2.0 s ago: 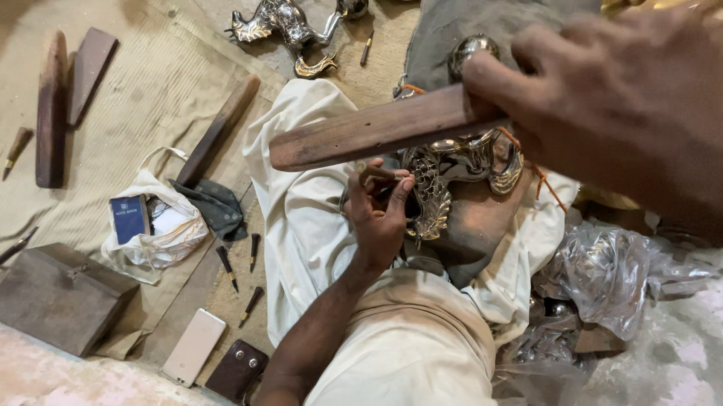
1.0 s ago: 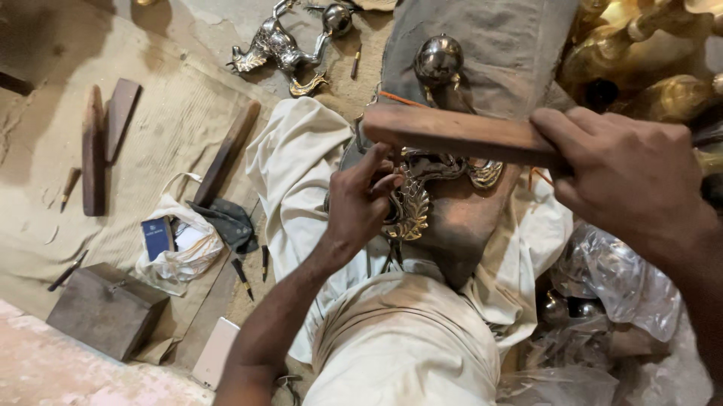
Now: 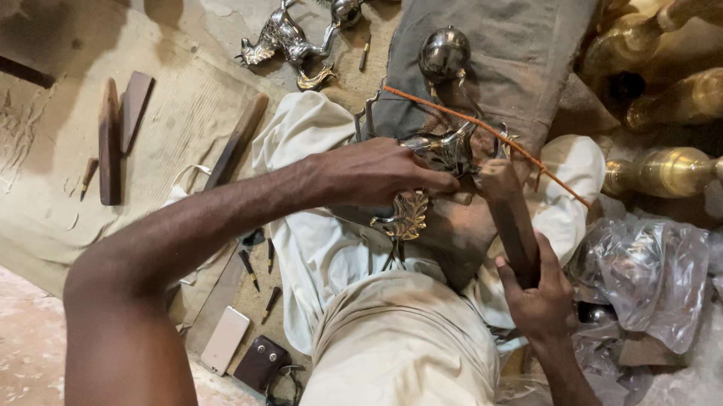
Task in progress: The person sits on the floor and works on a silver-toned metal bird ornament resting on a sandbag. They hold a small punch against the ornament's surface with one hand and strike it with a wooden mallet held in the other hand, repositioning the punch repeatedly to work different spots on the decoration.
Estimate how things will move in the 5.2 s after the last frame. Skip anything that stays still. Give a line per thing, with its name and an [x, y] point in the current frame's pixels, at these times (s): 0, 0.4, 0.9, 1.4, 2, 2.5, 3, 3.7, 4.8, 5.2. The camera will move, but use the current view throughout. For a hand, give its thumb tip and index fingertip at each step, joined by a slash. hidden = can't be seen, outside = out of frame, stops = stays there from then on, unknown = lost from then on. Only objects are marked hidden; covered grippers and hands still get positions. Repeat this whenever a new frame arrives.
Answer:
wooden stick mallet: [511, 223] [551, 246] [518, 219] [504, 232] [483, 164] [380, 136] [383, 140] [524, 131] [497, 239] [523, 212]
small metal punch: [452, 187] [441, 186] [445, 177] [451, 199] [399, 164] [364, 181] [386, 172] [417, 159] [462, 192] [448, 169]
left hand: [403, 186]/[455, 187] [390, 187]/[449, 184] [419, 188]/[459, 170] [413, 184]/[463, 189] [386, 175]/[411, 143] [382, 182]/[353, 171] [389, 177]/[372, 162] [398, 182]/[420, 150] [418, 180]/[463, 182] [407, 176]/[450, 158]
right hand: [498, 265]/[539, 235] [501, 269]/[529, 250] [490, 262]/[530, 233] [492, 255]/[514, 250] [530, 196]/[545, 149] [474, 120]/[442, 65] [483, 117]/[463, 72] [549, 199]/[557, 159] [486, 280]/[521, 262] [507, 247]/[535, 223]

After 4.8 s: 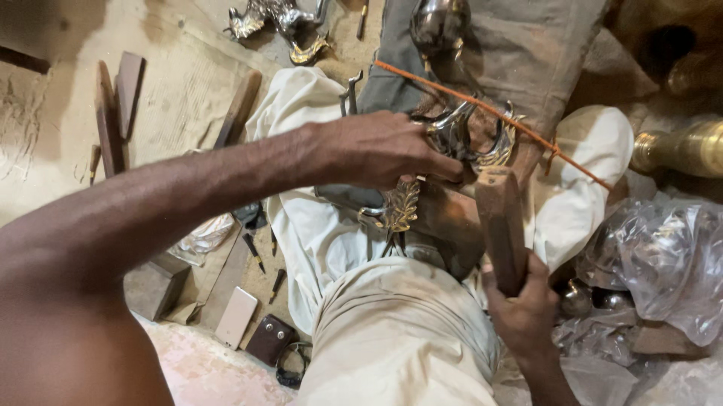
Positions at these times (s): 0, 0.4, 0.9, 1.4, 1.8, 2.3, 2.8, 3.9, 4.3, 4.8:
wooden stick mallet: [502, 228] [531, 200] [470, 125] [424, 120] [514, 134] [530, 206] [554, 214] [568, 138] [461, 97] [427, 85]
small metal punch: [458, 184] [441, 160] [379, 143] [354, 156] [401, 117] [435, 160] [437, 165] [311, 113] [347, 132] [348, 148]
left hand: [410, 170]/[459, 173] [396, 167]/[442, 148] [375, 163]/[380, 125] [375, 159]/[355, 145] [392, 158]/[403, 115] [396, 175]/[440, 148] [393, 161]/[447, 155] [334, 144]/[320, 100] [354, 153]/[345, 118] [358, 158]/[347, 125]
right hand: [488, 272]/[527, 253] [512, 238]/[544, 212] [558, 173]/[558, 104] [549, 138]/[528, 77] [547, 205]/[572, 152] [502, 250]/[542, 219] [500, 250]/[535, 234] [552, 194]/[602, 156] [523, 149]/[520, 72] [536, 83]/[488, 32]

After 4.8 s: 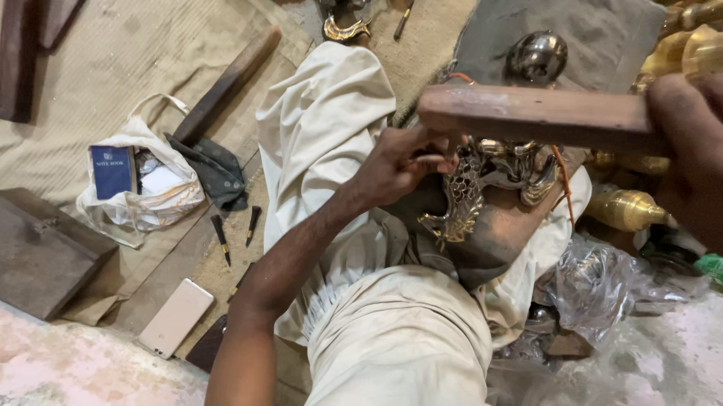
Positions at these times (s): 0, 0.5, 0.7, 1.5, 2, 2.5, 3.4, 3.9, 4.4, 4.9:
wooden stick mallet: [544, 116] [544, 116] [537, 119] [587, 113] [598, 36] [587, 120] [561, 169] [565, 139] [588, 84] [591, 80]
small metal punch: [443, 152] [436, 148] [437, 151] [493, 112] [499, 109] [532, 127] [543, 145] [536, 121] [517, 107] [503, 128]
left hand: [446, 164]/[459, 130] [444, 169]/[446, 140] [445, 172]/[446, 149] [500, 142]/[499, 96] [500, 140]/[505, 90] [497, 149]/[556, 112] [500, 154]/[554, 134] [503, 146]/[543, 112] [499, 143]/[526, 92] [489, 154]/[516, 108]
right hand: [657, 144]/[645, 94] [656, 160]/[653, 92] [643, 166]/[648, 107] [640, 163]/[658, 114] [674, 101]/[665, 67] [570, 194]/[593, 156] [544, 220]/[560, 195] [570, 199]/[590, 160] [636, 144]/[645, 91] [640, 136]/[654, 82]

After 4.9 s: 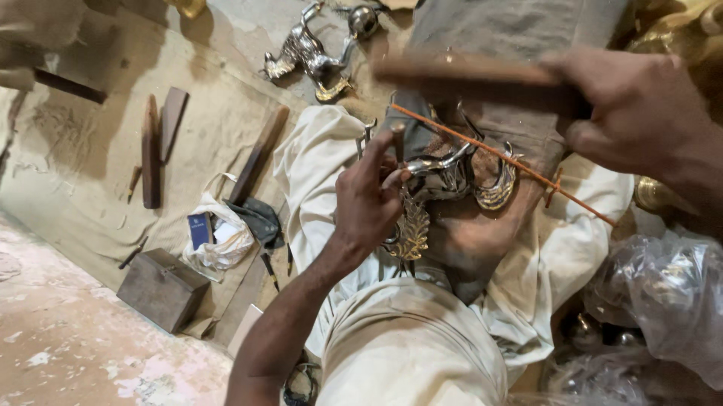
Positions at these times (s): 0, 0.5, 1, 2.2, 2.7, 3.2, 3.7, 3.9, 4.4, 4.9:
wooden stick mallet: [480, 81] [448, 157] [491, 162] [562, 66] [495, 20] [601, 39] [554, 97] [559, 116] [606, 152] [607, 115]
small metal punch: [399, 149] [329, 126] [416, 42] [427, 90] [427, 86] [457, 76] [471, 91] [472, 105] [497, 122] [479, 98]
silver horse ornament on a ball: [436, 178] [436, 178] [443, 189] [453, 176] stops
left hand: [401, 173]/[396, 131] [358, 134]/[324, 113] [459, 50]/outside [436, 118]/[422, 68] [436, 112]/[420, 65] [442, 111]/[457, 62] [452, 116]/[475, 70] [450, 118]/[484, 82] [465, 119]/[504, 108] [453, 107]/[485, 90]
right hand: [564, 118]/[546, 63] [488, 216]/[487, 174] [468, 236]/[487, 204] [575, 133]/[613, 80] [599, 62]/outside [620, 107]/[624, 47] [603, 163]/[617, 109] [600, 182]/[617, 129] [551, 215]/[589, 197] [567, 196]/[594, 159]

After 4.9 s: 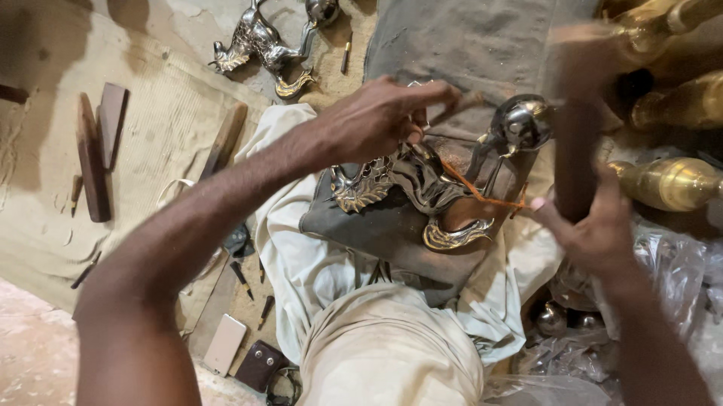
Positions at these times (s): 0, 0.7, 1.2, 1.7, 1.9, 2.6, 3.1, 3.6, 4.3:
wooden stick mallet: [578, 124] [484, 52] [461, 14] [470, 4] [480, 12] [565, 88] [585, 142] [628, 102] [561, 10]
small metal punch: [452, 112] [398, 95] [369, 85] [383, 73] [401, 79] [441, 94] [462, 116] [451, 105] [397, 73]
left hand: [425, 121]/[458, 104] [400, 129]/[396, 83] [391, 109]/[363, 73] [401, 110]/[380, 61] [399, 112]/[396, 63] [417, 123]/[442, 79] [430, 132]/[469, 108] [419, 119]/[450, 95] [400, 111]/[387, 70]
right hand: [539, 205]/[565, 168] [585, 81]/[562, 10] [567, 65]/[553, 3] [573, 54]/outside [583, 58]/[586, 2] [579, 164]/[591, 118] [544, 201]/[579, 183] [550, 181]/[580, 153] [587, 63]/[587, 25]

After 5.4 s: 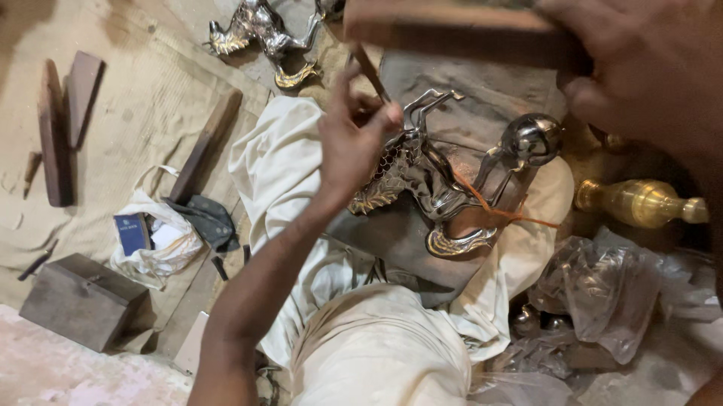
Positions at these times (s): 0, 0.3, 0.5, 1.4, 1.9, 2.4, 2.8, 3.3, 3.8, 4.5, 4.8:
wooden stick mallet: [469, 32] [460, 11] outside [512, 34] [639, 90] [644, 75] [579, 44] outside outside [551, 3] [566, 34]
small metal punch: [373, 77] [378, 81] [380, 80] [421, 75] [471, 113] [469, 116] [448, 86] [402, 76] [403, 73] [415, 72] [436, 72]
left hand: [398, 109]/[375, 74] [402, 106]/[377, 69] [402, 108]/[377, 72] [422, 119]/[416, 60] [437, 137]/[476, 105] [437, 134]/[476, 103] [428, 122]/[452, 77] [408, 114]/[402, 74] [416, 106]/[400, 64] [422, 111]/[410, 61] [430, 113]/[433, 66]
right hand: [562, 73]/[545, 7] [538, 49]/outside [533, 40]/[539, 6] [581, 81]/[576, 25] [582, 154]/[609, 130] [576, 144]/[602, 112] [584, 135]/[601, 91] [573, 36]/[540, 3] [535, 24]/outside [571, 53]/[569, 6] [586, 95]/[595, 46]

